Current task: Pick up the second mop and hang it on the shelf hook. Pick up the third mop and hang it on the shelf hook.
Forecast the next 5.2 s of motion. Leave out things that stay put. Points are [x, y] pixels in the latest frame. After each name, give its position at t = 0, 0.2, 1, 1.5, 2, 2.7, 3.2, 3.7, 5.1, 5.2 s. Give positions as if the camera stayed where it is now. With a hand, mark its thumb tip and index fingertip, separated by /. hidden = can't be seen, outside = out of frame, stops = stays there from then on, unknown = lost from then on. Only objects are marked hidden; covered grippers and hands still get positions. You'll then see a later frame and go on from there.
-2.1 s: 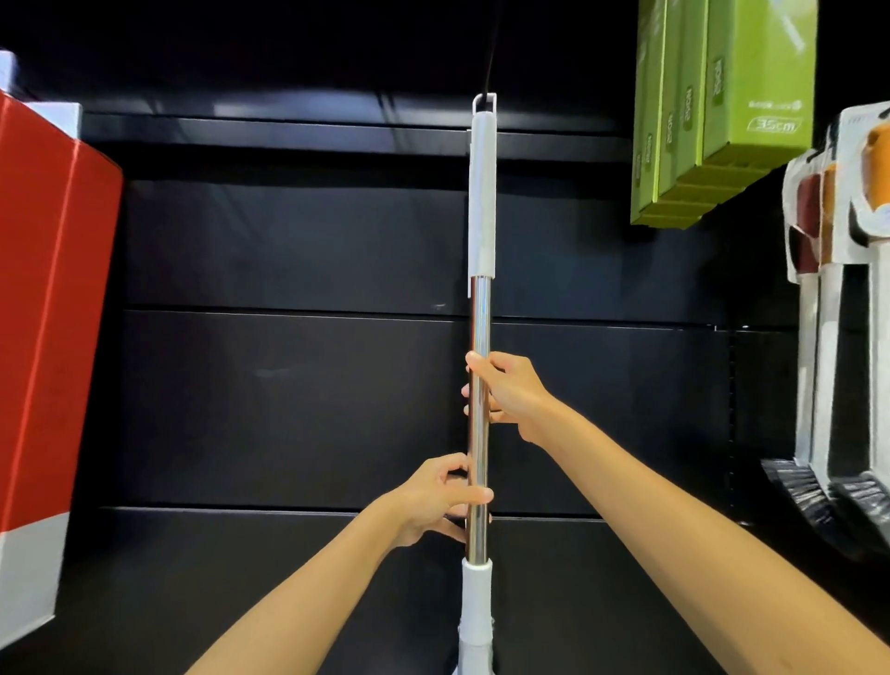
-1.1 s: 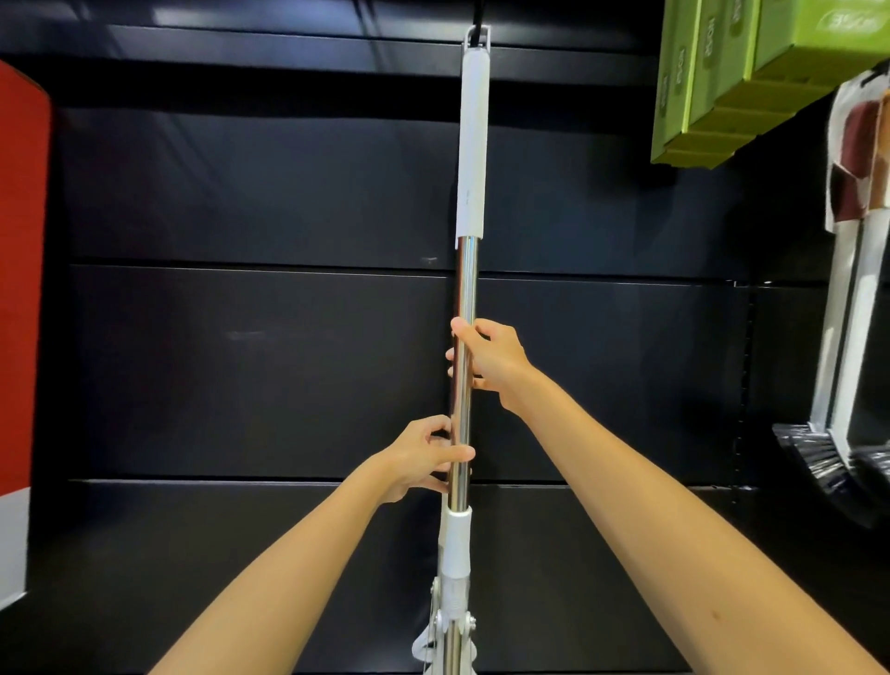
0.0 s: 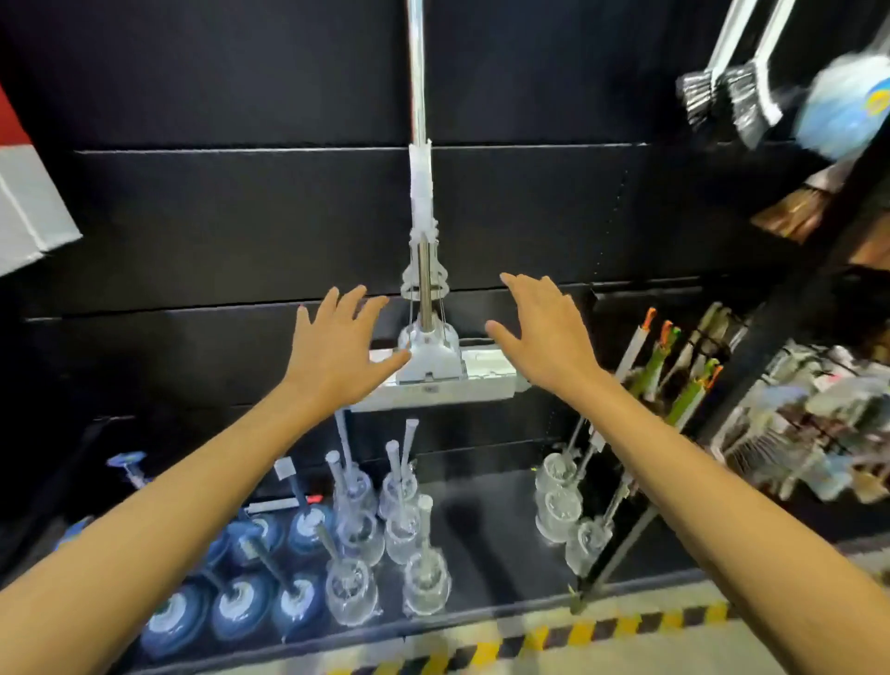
left hand: [408, 346]/[382, 290] [420, 477]/[402, 410] unknown
right hand: [487, 319]/[505, 272] [521, 468]/[549, 413] unknown

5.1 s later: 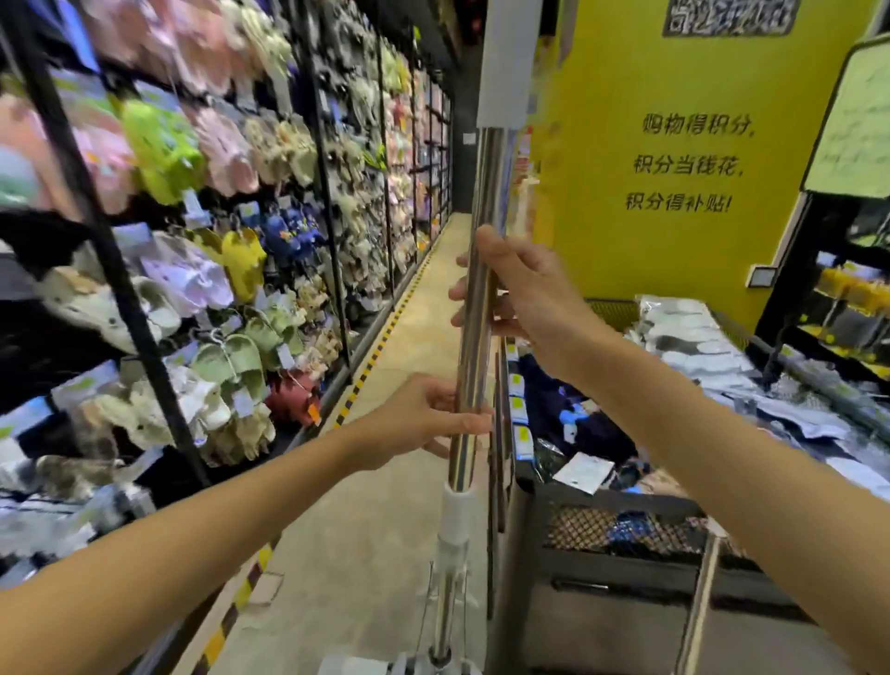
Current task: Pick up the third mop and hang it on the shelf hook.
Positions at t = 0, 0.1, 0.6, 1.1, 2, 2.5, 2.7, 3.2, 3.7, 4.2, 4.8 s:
white sponge mop with steel handle: [463, 452] [441, 442] [245, 612] hidden hidden hidden hidden hidden hidden hidden hidden
left hand: [492, 422]/[495, 414] [468, 410]/[470, 400] [273, 536]/[271, 527] unknown
right hand: [474, 223]/[456, 262] [440, 196]/[423, 238] outside unknown

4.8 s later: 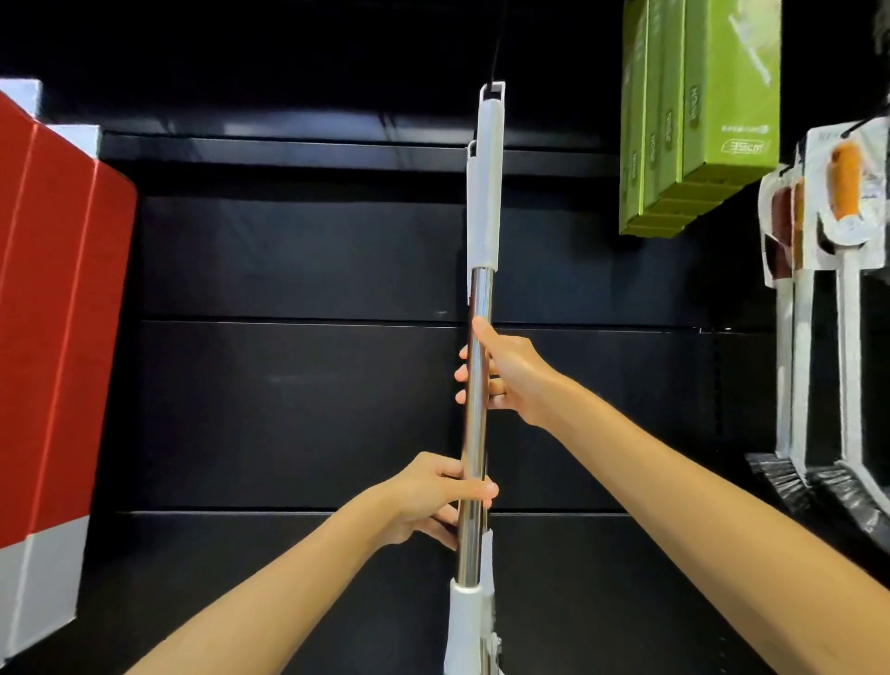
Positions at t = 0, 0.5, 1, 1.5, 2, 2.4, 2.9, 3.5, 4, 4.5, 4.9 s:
white sponge mop with steel handle: [470, 543] [482, 522] [470, 517] [463, 510] [475, 521] [475, 521] [475, 521] hidden hidden hidden hidden
left hand: [496, 490]/[495, 490] [499, 477]/[499, 476] [491, 476]/[492, 475] [469, 480]/[452, 458] [445, 626]/[421, 557] outside unknown
right hand: [472, 317]/[458, 353] [474, 331]/[463, 360] [470, 334]/[459, 365] [465, 380]/[478, 379] [484, 544]/[509, 499] outside unknown

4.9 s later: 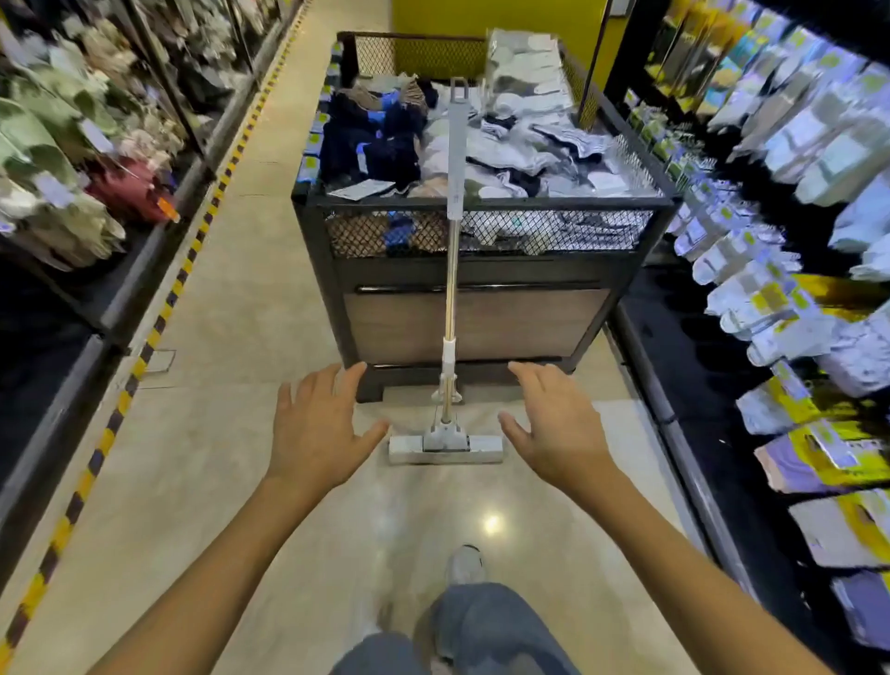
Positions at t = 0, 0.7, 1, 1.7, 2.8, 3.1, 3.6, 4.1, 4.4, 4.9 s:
white sponge mop with steel handle: [451, 317] [451, 317] [452, 315] [456, 313] [457, 64] [416, 1] [275, 23] hidden hidden hidden
left hand: [388, 413]/[360, 357] [433, 306]/[422, 287] [449, 322]/[452, 303] [458, 325]/[460, 309] [471, 34]/[477, 3] outside outside unknown
right hand: [496, 407]/[510, 356] [456, 264]/[468, 234] [442, 271]/[441, 263] [453, 253]/[448, 259] outside outside outside unknown

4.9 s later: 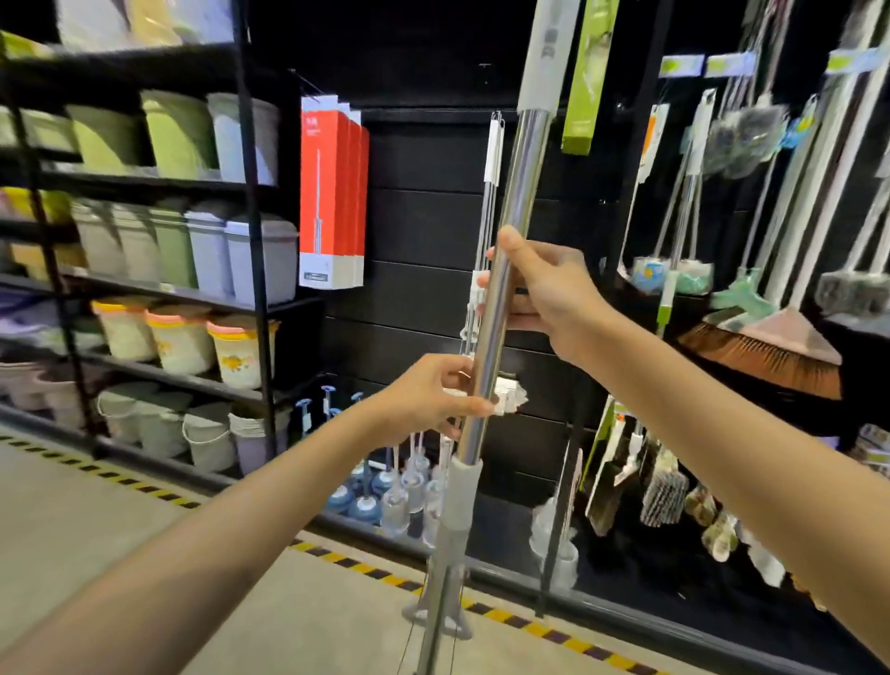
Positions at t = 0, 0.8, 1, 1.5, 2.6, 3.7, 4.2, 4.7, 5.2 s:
white sponge mop with steel handle: [474, 425] [433, 315] [433, 297] [441, 264] [468, 249] [467, 253] [466, 255] [469, 258] [474, 259]
left hand: [496, 404]/[497, 381] [444, 307]/[445, 298] [444, 286]/[447, 279] [451, 256]/[454, 249] [476, 243]/[479, 234] [475, 248]/[478, 239] [473, 249]/[477, 241] [477, 253]/[480, 246] [480, 253]/[483, 247]
right hand: [500, 226]/[487, 252] [438, 220]/[432, 232] [438, 208]/[434, 220] [448, 191]/[445, 201] [472, 188]/[470, 195] [472, 193]/[470, 200] [469, 196]/[468, 202] [473, 203]/[473, 209] [479, 207]/[479, 214]

